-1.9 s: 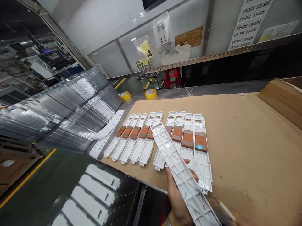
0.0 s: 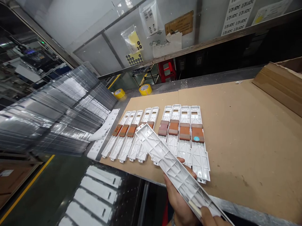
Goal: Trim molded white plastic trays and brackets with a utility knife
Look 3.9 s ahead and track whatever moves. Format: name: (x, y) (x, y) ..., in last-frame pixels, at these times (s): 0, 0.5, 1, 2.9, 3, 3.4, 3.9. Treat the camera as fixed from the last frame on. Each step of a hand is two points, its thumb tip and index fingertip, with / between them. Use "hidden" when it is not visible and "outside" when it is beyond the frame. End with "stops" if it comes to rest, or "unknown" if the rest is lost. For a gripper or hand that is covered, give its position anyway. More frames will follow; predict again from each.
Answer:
white ribbed plastic tray: (179, 177) (151, 160) (155, 147) (179, 165) (177, 164) (169, 159) (166, 160)
reddish-brown block: (163, 128) (163, 128) (161, 128) (189, 150) (182, 162) (171, 174) (172, 173)
left hand: (165, 170)/(182, 162) (141, 155)/(151, 151) (147, 137)/(158, 140) (163, 169)/(182, 161) unknown

